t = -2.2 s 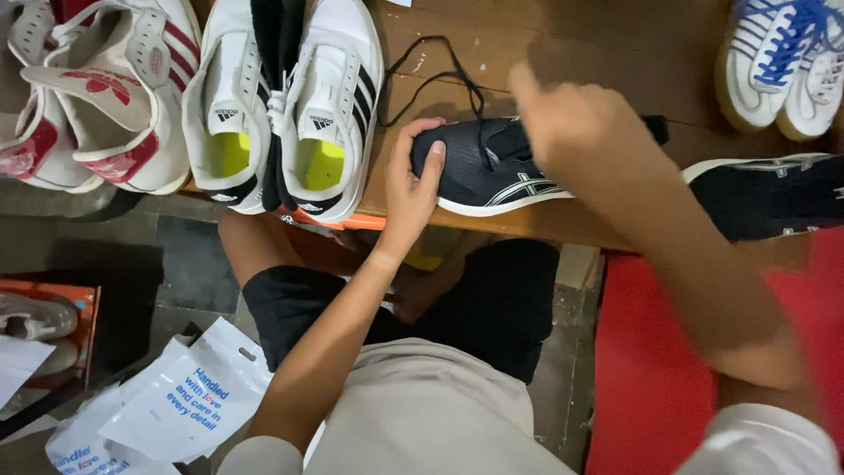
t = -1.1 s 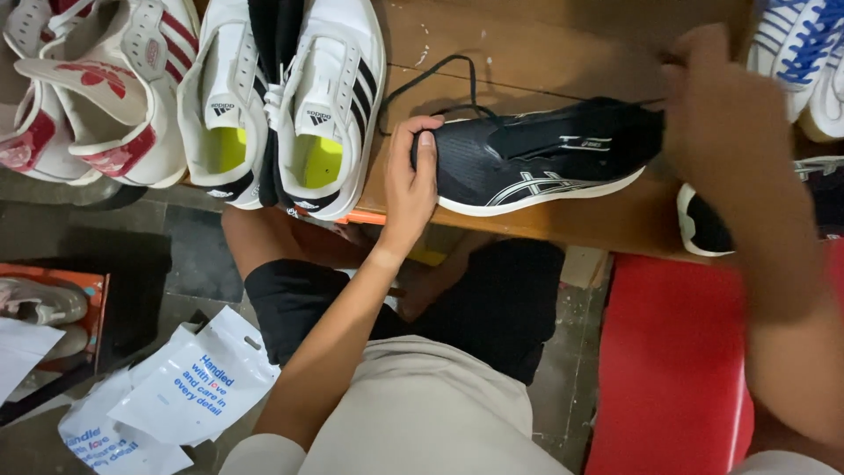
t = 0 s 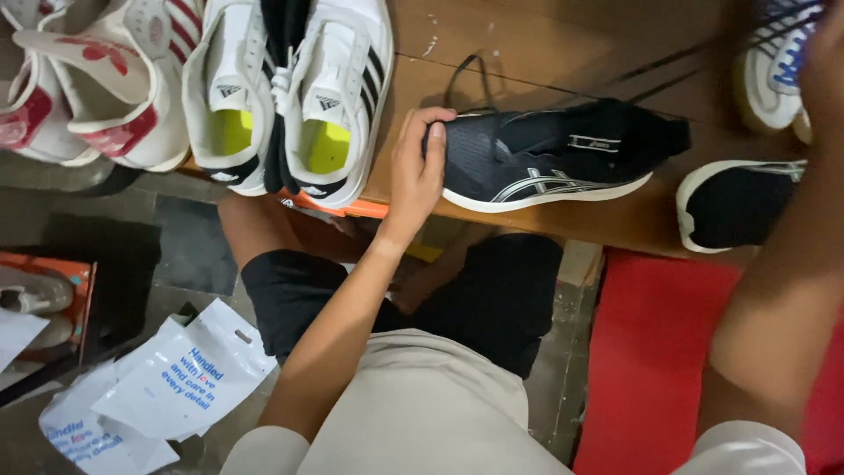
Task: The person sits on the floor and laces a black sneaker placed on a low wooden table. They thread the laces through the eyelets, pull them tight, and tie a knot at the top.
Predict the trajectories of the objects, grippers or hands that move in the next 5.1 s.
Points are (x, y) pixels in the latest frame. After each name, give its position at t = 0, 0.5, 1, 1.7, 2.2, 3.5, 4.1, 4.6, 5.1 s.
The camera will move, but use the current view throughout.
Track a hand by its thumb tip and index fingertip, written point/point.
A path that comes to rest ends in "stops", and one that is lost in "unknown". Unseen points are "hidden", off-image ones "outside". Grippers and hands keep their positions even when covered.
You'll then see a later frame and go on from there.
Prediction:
black sneaker with white sole: (551, 156) (568, 159) (568, 159) (568, 159) (568, 159) (568, 159) (568, 159) (568, 159) (531, 161)
black shoelace: (619, 99) (672, 107) (656, 98) (659, 97) (660, 98) (671, 96) (641, 70) (584, 96) (583, 93)
left hand: (434, 125)/(451, 118) (476, 116)/(500, 73) (429, 49)/(459, 35) (438, 31)/(459, 39) (411, 57)/(458, 37) (468, 69)/(461, 30) (568, 93)/(559, 96) (559, 90)/(616, 76) (464, 119)/(461, 103)

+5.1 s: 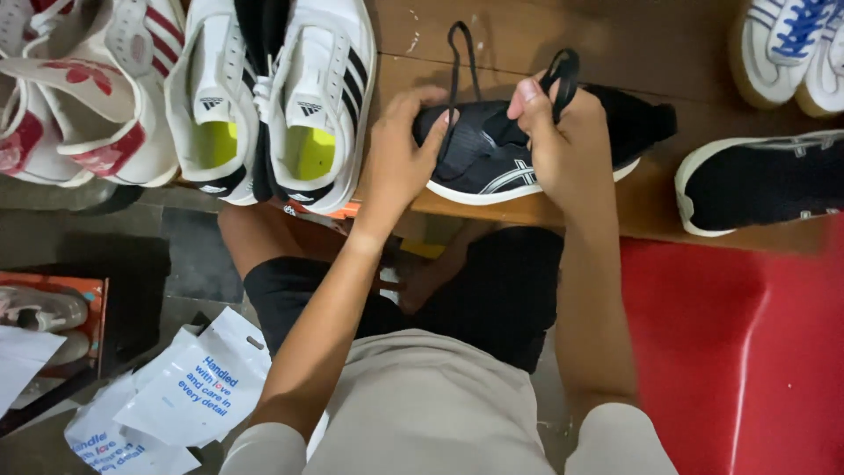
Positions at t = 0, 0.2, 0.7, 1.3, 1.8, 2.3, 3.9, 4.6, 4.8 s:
black sneaker with white sole: (514, 152) (509, 151) (524, 148) (532, 149) (537, 148) (536, 148) (554, 149) (559, 151) (565, 157)
black shoelace: (559, 79) (556, 83) (660, 83) (696, 111) (685, 93) (664, 75) (708, 133) (614, 61) (635, 70)
left hand: (447, 113)/(443, 98) (437, 108)/(456, 110) (429, 107)/(451, 110) (423, 108)/(444, 112) (485, 149)/(492, 112) (485, 153)/(490, 111) (512, 169)/(499, 93) (530, 157)/(530, 113) (544, 149)/(546, 136)
right hand: (531, 81)/(512, 125) (528, 82)/(508, 126) (640, 73)/(620, 105) (814, 89)/(775, 119) (794, 57)/(755, 91) (786, 62)/(766, 47) (806, 98)/(773, 149) outside/(694, 38) outside/(723, 45)

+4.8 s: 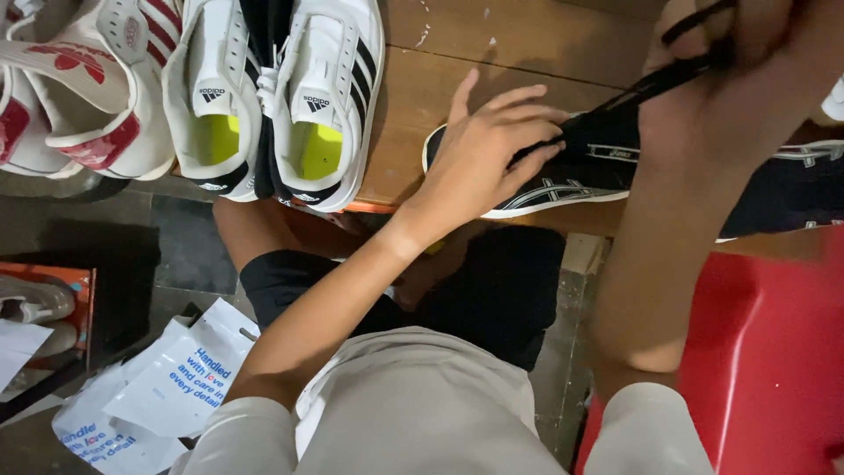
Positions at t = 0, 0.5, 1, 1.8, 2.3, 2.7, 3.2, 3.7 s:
black sneaker with white sole: (580, 161) (539, 178) (545, 155) (568, 141) (532, 91) (534, 77) (549, 79) (549, 79)
black shoelace: (666, 77) (567, 140) (574, 153) (545, 188) (565, 118) (573, 92) (618, 115) (605, 84)
left hand: (559, 152)/(561, 138) (552, 132)/(548, 129) (513, 179)/(518, 119) (516, 172)/(509, 112) (512, 186)/(504, 131) (541, 173)/(537, 121) (555, 115)/(564, 90) (484, 131)/(498, 115)
right hand: outside/(761, 54) (538, 156)/(545, 139) (562, 130)/(564, 142) (545, 156)/(546, 151) (543, 78)/(537, 79) (536, 52)/(538, 61) (561, 74)/(546, 64) (734, 9)/outside

